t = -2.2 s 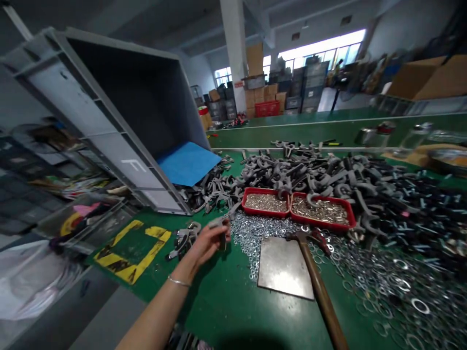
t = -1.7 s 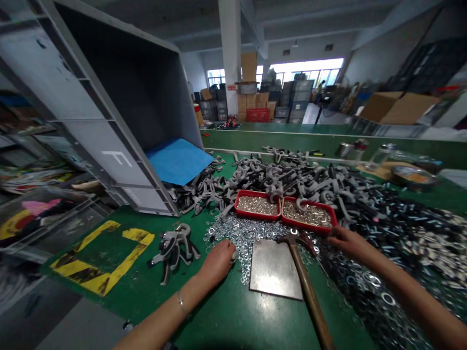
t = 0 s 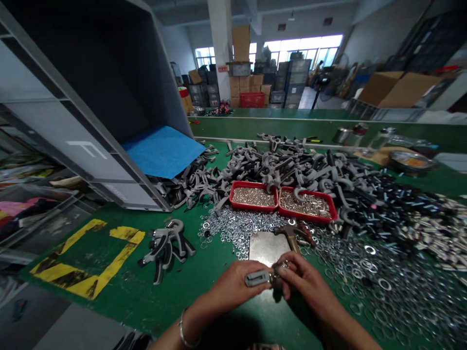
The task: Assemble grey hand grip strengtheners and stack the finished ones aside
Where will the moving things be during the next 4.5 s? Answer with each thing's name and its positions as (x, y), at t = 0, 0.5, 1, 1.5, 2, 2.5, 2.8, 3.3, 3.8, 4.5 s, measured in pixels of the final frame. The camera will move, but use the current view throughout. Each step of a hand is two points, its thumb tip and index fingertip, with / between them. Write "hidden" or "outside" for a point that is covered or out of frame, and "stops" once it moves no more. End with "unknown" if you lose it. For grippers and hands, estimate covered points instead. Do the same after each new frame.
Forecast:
grey grip handle with slot: (257, 278) (264, 305) (263, 293) (260, 292) (263, 313) (262, 270) (273, 301) (262, 283) (282, 270) (276, 271)
black adjustment screw knob: (278, 271) (283, 270) (297, 292) (287, 299) (287, 297) (281, 277) (283, 276) (286, 274) (289, 273) hidden
left hand: (272, 287)/(275, 280) (256, 303)/(265, 298) (276, 297)/(276, 294) (282, 293)/(279, 299) (279, 309)/(282, 308) (264, 279)/(263, 261) (276, 315)/(277, 291) (270, 265)/(271, 272) (284, 261)/(280, 254) (281, 257)/(280, 253)
right hand: (280, 268)/(279, 268) (289, 264)/(289, 263) (304, 286)/(301, 286) (292, 293)/(291, 302) (289, 291)/(287, 298) (286, 274)/(285, 268) (276, 279)/(274, 279) (346, 300)/(343, 304) (296, 267)/(286, 272) (291, 287)/(279, 267)

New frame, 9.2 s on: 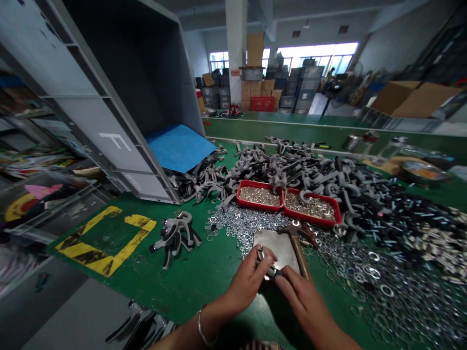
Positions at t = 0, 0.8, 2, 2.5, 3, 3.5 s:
grey grip handle with slot: (266, 266) (279, 277) hidden (271, 253) stops
black adjustment screw knob: (277, 275) (287, 281) hidden hidden (278, 268) (278, 266)
steel coil spring: (260, 254) (274, 273) hidden (280, 250) stops
wooden-handled hammer: (301, 259) (301, 259) (301, 259) (301, 259) (301, 259) (311, 261)
left hand: (268, 256)/(271, 260) (284, 268)/(287, 269) (291, 250)/(292, 244) (306, 209)/(302, 204) (301, 210)/(308, 208) (276, 238)/(273, 243)
right hand: (278, 277)/(276, 291) (290, 272)/(281, 294) unknown

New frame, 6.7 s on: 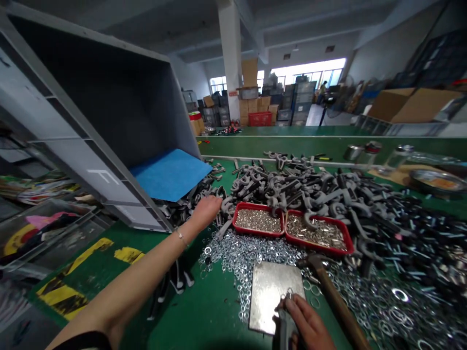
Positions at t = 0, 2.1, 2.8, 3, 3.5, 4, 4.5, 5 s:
grey grip handle with slot: (285, 329) (274, 314) (274, 314) (274, 314) (273, 315) (275, 313) (280, 312) (284, 314)
grey hooked grip handle: hidden (268, 290) (268, 290) (268, 290) (272, 287) (276, 282) stops
left hand: (220, 207)/(223, 208) (292, 247)/(290, 248) (298, 227)/(296, 229) (298, 226)/(298, 229) (267, 287)/(266, 290) (277, 285)/(272, 290) (285, 319)/(283, 301) (280, 320)/(282, 297)

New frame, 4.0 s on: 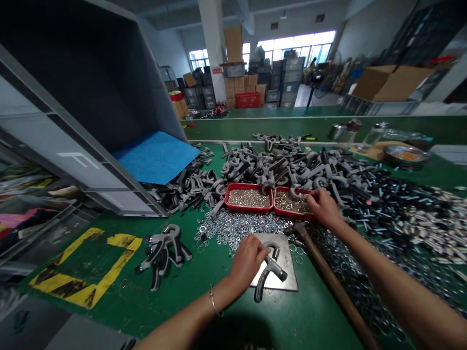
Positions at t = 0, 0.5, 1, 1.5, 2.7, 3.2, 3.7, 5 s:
grey grip handle with slot: (266, 272) (271, 271) (273, 272) (272, 272) (258, 270) (259, 267) (259, 264) (257, 263)
grey hooked grip handle: (267, 248) (268, 248) (267, 250) (266, 250) (274, 271) stops
steel coil spring: (276, 254) (276, 256) (276, 257) (276, 257) (263, 248) stops
wooden-handled hammer: (326, 272) (326, 272) (326, 272) (317, 259) (319, 292) stops
red-handled screwdriver: hidden hidden hidden hidden (309, 235) (308, 228) (284, 237) (287, 238)
left hand: (267, 249)/(263, 254) (275, 274)/(272, 262) (270, 275)/(272, 258) (271, 273)/(272, 259) (253, 256)/(252, 242) (262, 273)/(259, 251) stops
right hand: (307, 197)/(306, 197) (284, 244)/(285, 251) (283, 251)/(283, 256) (312, 252)/(318, 255) (312, 236)/(317, 242) (297, 230)/(298, 230) (276, 238)/(280, 239) (278, 240)/(282, 241)

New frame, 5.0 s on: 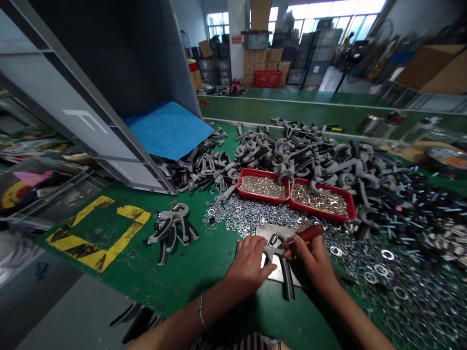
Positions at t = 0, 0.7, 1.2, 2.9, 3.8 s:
grey grip handle with slot: (267, 255) (269, 254) (267, 261) (268, 270) (267, 261)
red-handled screwdriver: (306, 235) (311, 229) (321, 242) stops
left hand: (273, 267)/(269, 245) (274, 266)/(269, 247) (265, 220)/(266, 220) (275, 250)/(271, 251) unknown
right hand: (295, 236)/(299, 238) (301, 232)/(296, 234) (331, 229)/(333, 228) (273, 192)/(275, 185) (278, 252)/(276, 253)

